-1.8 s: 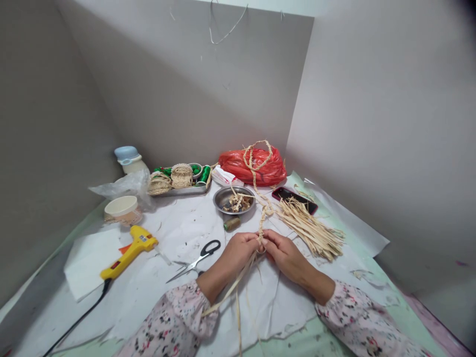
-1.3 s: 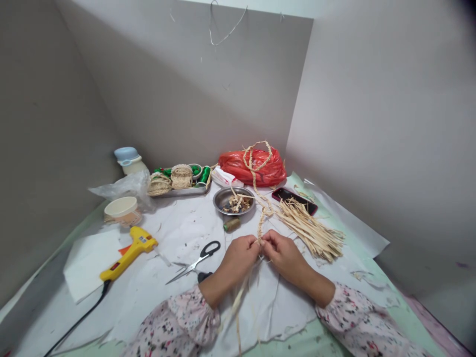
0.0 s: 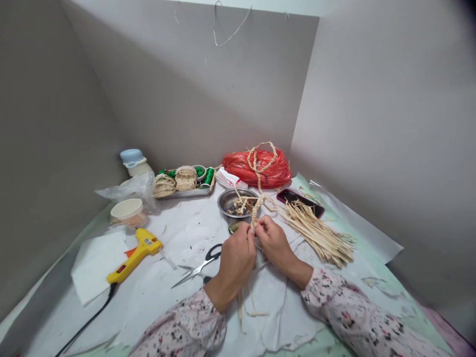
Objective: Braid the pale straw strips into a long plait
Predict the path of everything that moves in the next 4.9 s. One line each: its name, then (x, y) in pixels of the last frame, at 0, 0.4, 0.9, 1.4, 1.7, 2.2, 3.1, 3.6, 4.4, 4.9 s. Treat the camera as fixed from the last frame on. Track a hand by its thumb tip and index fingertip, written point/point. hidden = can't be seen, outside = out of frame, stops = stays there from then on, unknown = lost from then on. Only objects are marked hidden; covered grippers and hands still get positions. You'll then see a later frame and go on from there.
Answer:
left hand: (250, 230)/(253, 236) (254, 236)/(258, 238) (260, 244)/(260, 244) (259, 237)/(260, 241) (255, 230)/(255, 223) (256, 238)/(260, 246) (254, 233)/(252, 247) (256, 231)/(249, 244) (256, 228)/(251, 240) (256, 230)/(256, 241)

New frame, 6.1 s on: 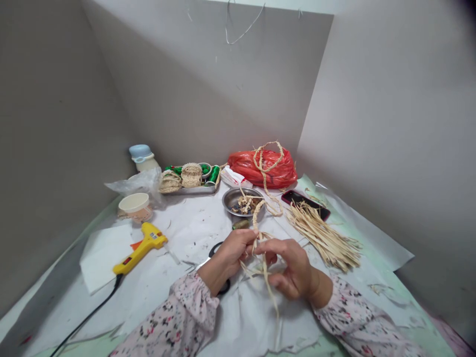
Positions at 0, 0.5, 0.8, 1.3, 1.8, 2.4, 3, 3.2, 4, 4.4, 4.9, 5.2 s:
long braided straw plait: (256, 214) (257, 213) (257, 213) (257, 213) (258, 213) (259, 214) (262, 215) (263, 216) (263, 217) (265, 216) (266, 217) (269, 215)
pale straw strip: (267, 278) (258, 275) (248, 274) (241, 276) (260, 282) (253, 280) (241, 274) (239, 276) hidden hidden hidden hidden
left hand: (262, 233)/(255, 244) (264, 232)/(258, 242) (263, 235)/(257, 242) (264, 235)/(256, 243) (262, 234)/(256, 244) (267, 233)/(261, 244) (263, 239)/(263, 246) (262, 239)/(261, 247) (254, 233)/(256, 244) (259, 236)/(261, 250) (264, 243)/(268, 257) (269, 242)/(273, 254)
right hand: (274, 279)/(261, 253) (265, 232)/(264, 229) (262, 233)/(260, 233) (264, 231)/(261, 233) (263, 232)/(261, 233) (262, 231)/(262, 234) (261, 235)/(259, 242) (262, 236)/(261, 242) (265, 234)/(266, 240) (266, 232)/(266, 237) (266, 230)/(266, 236) (266, 226)/(268, 233)

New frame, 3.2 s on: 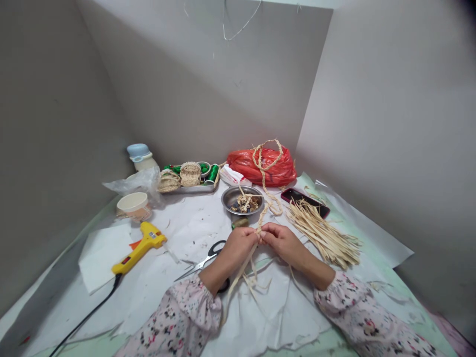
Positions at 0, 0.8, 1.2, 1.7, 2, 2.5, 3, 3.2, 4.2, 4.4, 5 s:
long braided straw plait: (262, 214) (262, 216) (264, 214) (265, 215) (269, 213) (272, 212) (273, 211) (266, 213) (262, 214) (261, 215) (256, 216)
left hand: (261, 238)/(260, 246) (254, 231)/(256, 242) (258, 235)/(260, 249) (264, 241)/(267, 256) (268, 241)/(272, 253) (274, 241)/(277, 258) (250, 216)/(251, 220) (262, 222)/(262, 232) (264, 233)/(261, 245) (263, 233)/(260, 245) (263, 237)/(253, 245)
right hand: (261, 234)/(260, 241) (265, 233)/(265, 238) (265, 231)/(265, 236) (265, 229)/(265, 234) (266, 224)/(267, 231) (271, 219)/(272, 228) (273, 221)/(277, 230) (266, 227)/(271, 238) (265, 231)/(259, 236) (267, 233)/(264, 238) (268, 249)/(262, 250)

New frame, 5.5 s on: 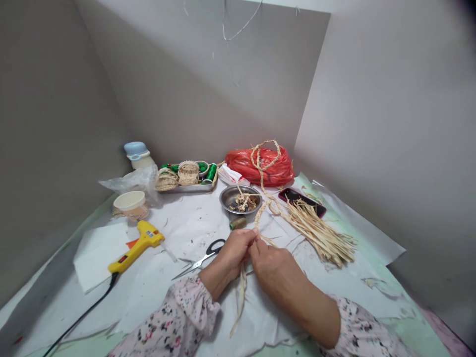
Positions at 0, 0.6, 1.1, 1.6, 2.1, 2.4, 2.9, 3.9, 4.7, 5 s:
left hand: (261, 230)/(256, 243) (267, 235)/(266, 247) (263, 242)/(260, 247) (263, 241)/(263, 247) (261, 239)/(261, 246) (255, 232)/(255, 243) (264, 241)/(265, 254) (258, 226)/(262, 234) (257, 234)/(258, 247) (257, 235)/(256, 248)
right hand: (262, 256)/(253, 251) (258, 234)/(260, 246) (261, 236)/(264, 239) (261, 236)/(263, 245) (262, 235)/(265, 242) (260, 232)/(266, 240) (263, 225)/(264, 233) (260, 229)/(266, 239) (262, 235)/(265, 241) (262, 237)/(262, 244)

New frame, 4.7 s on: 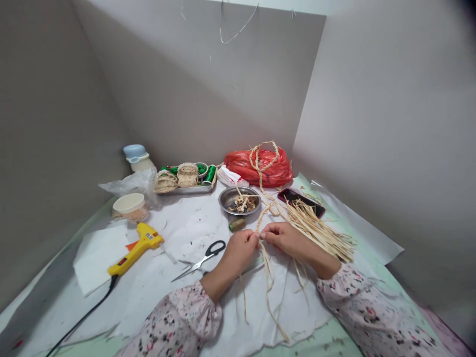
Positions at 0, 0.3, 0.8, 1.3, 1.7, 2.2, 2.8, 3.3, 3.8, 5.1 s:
pale straw strip: hidden hidden hidden hidden hidden hidden (291, 222) (280, 237) (278, 237) (294, 251)
left hand: (256, 236)/(257, 249) (256, 236)/(255, 249) (263, 234)/(255, 248) (258, 231)/(260, 240) (256, 240)/(261, 241) (257, 238)/(261, 241) (260, 237)/(263, 242) (261, 237)/(263, 242) (263, 234)/(255, 245) (267, 236)/(256, 250)
right hand: (261, 236)/(264, 243) (261, 238)/(261, 245) (262, 257)/(254, 249) (269, 245)/(268, 252) (314, 232)/(307, 234) (305, 231)/(306, 234) (291, 218)/(293, 214) (279, 251)/(277, 244) (269, 266)/(263, 258) (268, 245)/(263, 239)

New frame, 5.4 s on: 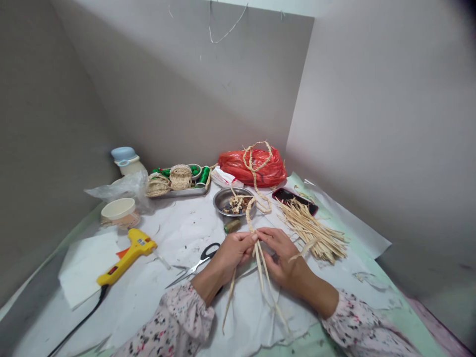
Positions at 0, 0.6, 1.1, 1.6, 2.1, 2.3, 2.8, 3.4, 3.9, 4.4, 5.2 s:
long braided straw plait: (248, 213) (259, 222) (262, 224) (258, 221) (260, 221) (261, 221) (267, 216) (274, 215) (277, 213) (259, 222) (252, 220)
pale straw strip: (299, 254) (310, 257) (313, 258) (305, 256) (306, 256) (307, 256) (307, 257) (315, 254) (321, 255) (317, 262) (322, 259)
left hand: (261, 234)/(250, 250) (266, 246)/(260, 257) (262, 246)/(259, 255) (254, 241)/(255, 252) (251, 237)/(252, 248) (253, 237)/(254, 250) (261, 247)/(264, 256) (257, 249)/(255, 257) (243, 229)/(243, 224) (264, 238)/(259, 256) (254, 240)/(256, 249)
right hand: (266, 252)/(253, 235) (266, 243)/(257, 243) (263, 244)/(259, 248) (260, 241)/(259, 245) (260, 238)/(261, 242) (261, 237)/(262, 241) (262, 232)/(263, 236) (273, 223)/(276, 228) (274, 222)/(280, 229) (259, 239)/(261, 242) (261, 239)/(259, 247)

